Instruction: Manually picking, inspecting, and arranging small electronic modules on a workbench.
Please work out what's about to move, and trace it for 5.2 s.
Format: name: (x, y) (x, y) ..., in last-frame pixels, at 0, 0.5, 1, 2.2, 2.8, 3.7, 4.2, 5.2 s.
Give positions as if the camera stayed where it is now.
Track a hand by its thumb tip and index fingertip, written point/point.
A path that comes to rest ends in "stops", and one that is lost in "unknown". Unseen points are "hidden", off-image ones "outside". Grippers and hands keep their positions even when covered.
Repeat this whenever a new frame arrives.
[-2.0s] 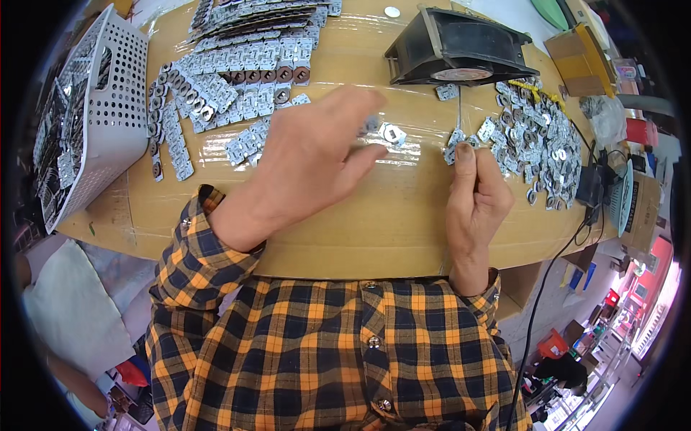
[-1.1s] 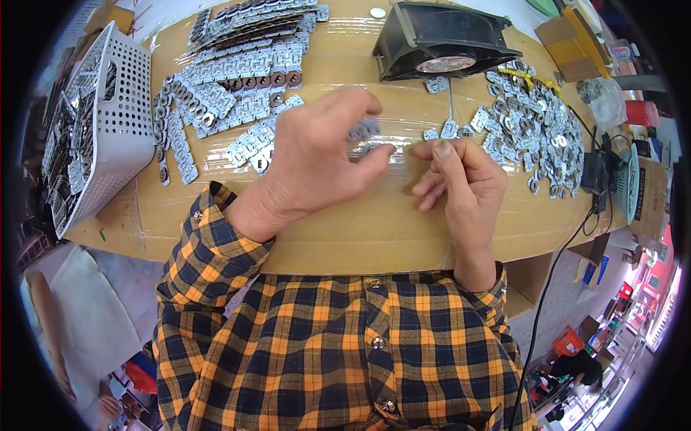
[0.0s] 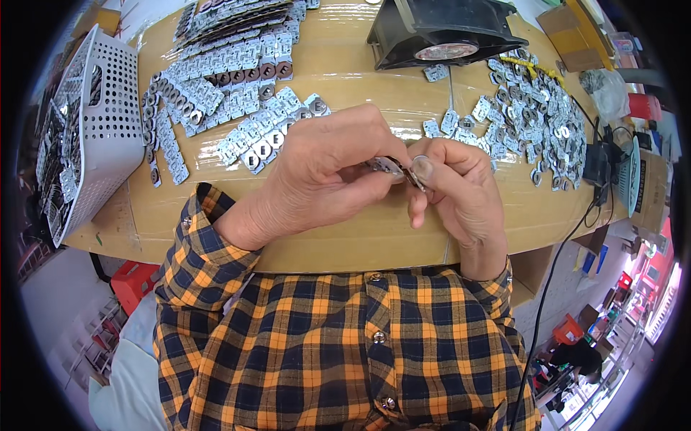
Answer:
strip of small circuit modules: (389, 166) (394, 168) (390, 167) (374, 161) (382, 166) (383, 145) (409, 155) (388, 146)
silver coin cell battery: hidden (438, 144) (441, 144) (429, 171) hidden hidden hidden hidden
small circuit module: (416, 179) (421, 154) (419, 154) (432, 136) stops
left hand: (383, 173)/(399, 164) (398, 172)/(405, 158) (398, 168)/(404, 157) (395, 173)/(405, 156) (405, 176)/(403, 160) (385, 152)/(400, 132) (390, 157)/(406, 139) (396, 153)/(410, 145)
right hand: (423, 155)/(425, 181) (430, 145)/(439, 169) (431, 144)/(439, 169) (437, 170)/(431, 189) (421, 170)/(421, 189) (441, 144)/(441, 175) (441, 146)/(440, 175) (450, 149)/(445, 179)

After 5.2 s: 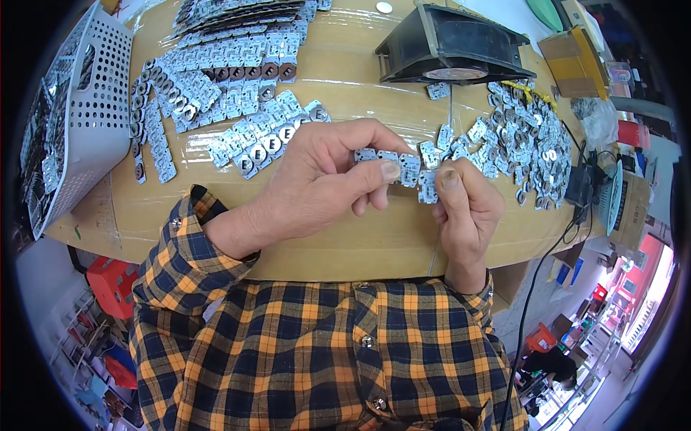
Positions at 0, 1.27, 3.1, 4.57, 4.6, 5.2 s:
strip of small circuit modules: (387, 161) (397, 161) (405, 177) stops
left hand: (395, 169)/(408, 161) (400, 169)/(412, 162) (400, 183)/(411, 167) (390, 182)/(408, 168) stops
right hand: (446, 168)/(437, 196) (446, 163)/(435, 199) (439, 183)/(427, 202) (441, 169)/(430, 202) (441, 170)/(430, 203) (438, 165)/(432, 195)

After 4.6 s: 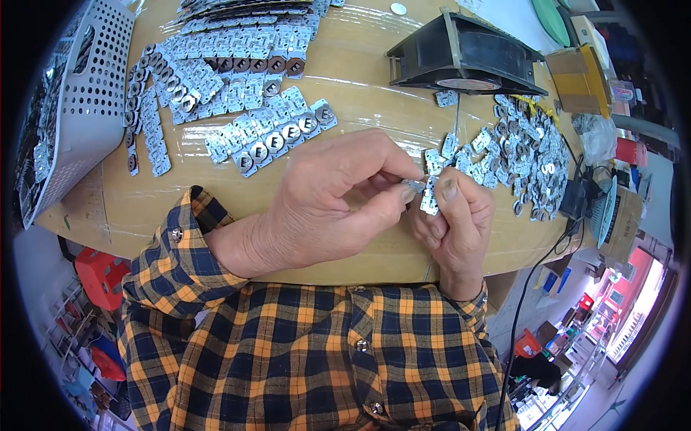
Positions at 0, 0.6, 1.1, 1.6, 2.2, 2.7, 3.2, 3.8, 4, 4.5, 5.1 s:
strip of small circuit modules: (413, 187) (409, 183) (419, 194) (428, 194) hidden hidden hidden hidden hidden hidden hidden
strip of small circuit modules: (256, 124) (256, 124) (256, 124) (256, 124) (256, 124) (256, 124) (290, 101) (271, 120) (336, 149) (394, 192) (390, 215)
left hand: (394, 187)/(414, 175) (391, 188)/(406, 175) (408, 197)/(422, 181) (415, 200)/(422, 180) (409, 215)/(407, 196) (280, 117)/(279, 93) (273, 116)/(274, 92) (263, 127)/(265, 105) (332, 142)/(339, 132) (402, 192)/(415, 179) (403, 216)/(395, 212)
right hand: (446, 179)/(432, 211) (442, 174)/(433, 202) (436, 187)/(422, 206) (449, 182)/(427, 212) (496, 177)/(476, 194) (407, 222)/(397, 238) (423, 186)/(413, 205) (445, 185)/(435, 203) (494, 160)/(476, 169) (443, 195)/(426, 210) (446, 183)/(432, 218)

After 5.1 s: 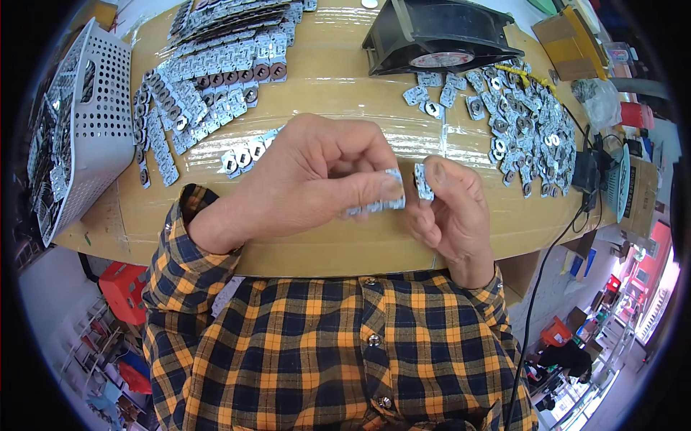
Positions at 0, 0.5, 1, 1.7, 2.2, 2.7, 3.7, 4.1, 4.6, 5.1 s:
strip of small circuit modules: (378, 198) (399, 167) (400, 165) (371, 180) (377, 189) (379, 180) (363, 169) (369, 174) (369, 174) (386, 172)
small circuit module: (423, 182) (416, 169) (416, 170) (384, 129) (384, 129) (384, 129) (384, 129) hidden hidden hidden
small circuit module: hidden hidden hidden hidden (421, 197) (414, 180) (415, 164) (387, 129) stops
left hand: (392, 198)/(385, 196) (372, 176)/(395, 157) (377, 172)/(395, 155) (387, 189)/(395, 179) (399, 196)/(398, 180) (376, 180)/(401, 170) (378, 176)/(393, 164) (388, 178)/(400, 163) (399, 187)/(395, 183) (375, 179)/(392, 165)
right hand: (437, 162)/(427, 199) (432, 158)/(419, 190) (430, 157)/(420, 191) (433, 178)/(421, 203) (422, 179)/(415, 208) (430, 162)/(422, 196) (435, 160)/(429, 181) (432, 172)/(418, 198) (430, 165)/(423, 203) (428, 170)/(418, 202)

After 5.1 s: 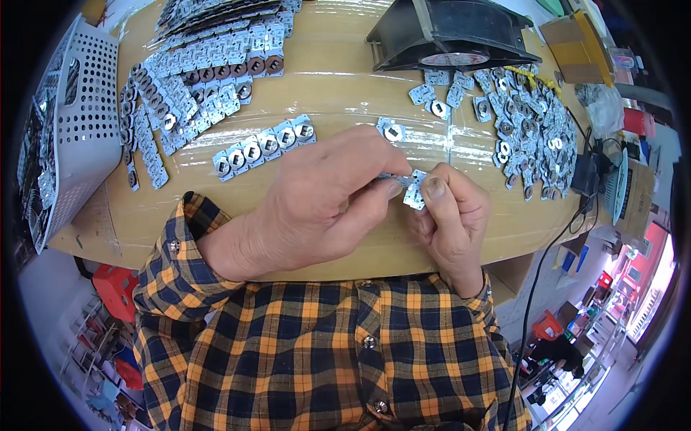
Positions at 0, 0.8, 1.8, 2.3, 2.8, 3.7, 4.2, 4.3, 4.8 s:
strip of small circuit modules: (393, 178) (379, 169) (389, 174) (407, 183) (394, 169) (388, 167) (401, 171) (400, 165) (409, 180)
silver coin cell battery: hidden hidden hidden hidden hidden hidden (436, 177) (438, 179) (444, 189)
small circuit module: (416, 190) (423, 164) (428, 137) stops
small circuit module: hidden hidden (425, 190) (417, 192) (417, 191) (418, 169) (395, 209) (391, 217) (376, 255)
left hand: (380, 184)/(399, 171) (384, 177)/(397, 160) (398, 186)/(402, 178) (386, 182)/(410, 163) (380, 176)/(402, 157) (376, 169)/(403, 155) (394, 175)/(407, 159) (391, 171)/(403, 152) (396, 180)/(406, 168)
right hand: (434, 175)/(423, 208) (450, 168)/(442, 195) (443, 175)/(432, 211) (429, 182)/(425, 212) (428, 184)/(418, 209) (430, 156)/(425, 189) (447, 174)/(436, 195) (445, 164)/(438, 181) (449, 190)/(436, 210)

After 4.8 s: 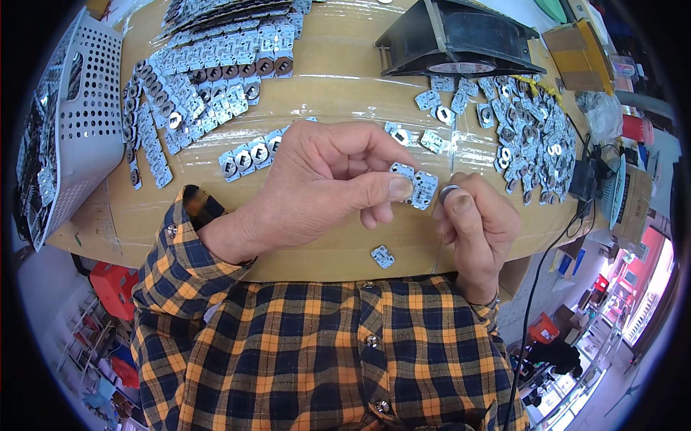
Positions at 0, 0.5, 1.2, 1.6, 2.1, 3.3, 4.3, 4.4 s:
strip of small circuit modules: (262, 151) (262, 151) (262, 151) (262, 151) (262, 151) (262, 151) (366, 208) (367, 210)
silver coin cell battery: (448, 193) hidden hidden hidden hidden hidden (413, 178) (412, 180)
small circuit module: hidden (431, 201) (425, 187) (424, 181) hidden hidden hidden hidden
left hand: (402, 184)/(411, 172) (408, 193)/(422, 185) (389, 180)/(417, 166) (388, 184)/(412, 174) (403, 191)/(416, 174) (262, 134)/(266, 107) (338, 189)/(344, 193) (343, 190)/(348, 193)
right hand: (453, 194)/(439, 213) (439, 186)/(426, 218) (438, 175)/(432, 207) (443, 170)/(430, 198) (429, 187)/(418, 204) (419, 273)/(418, 292) (431, 174)/(411, 197) (427, 177)/(408, 199)

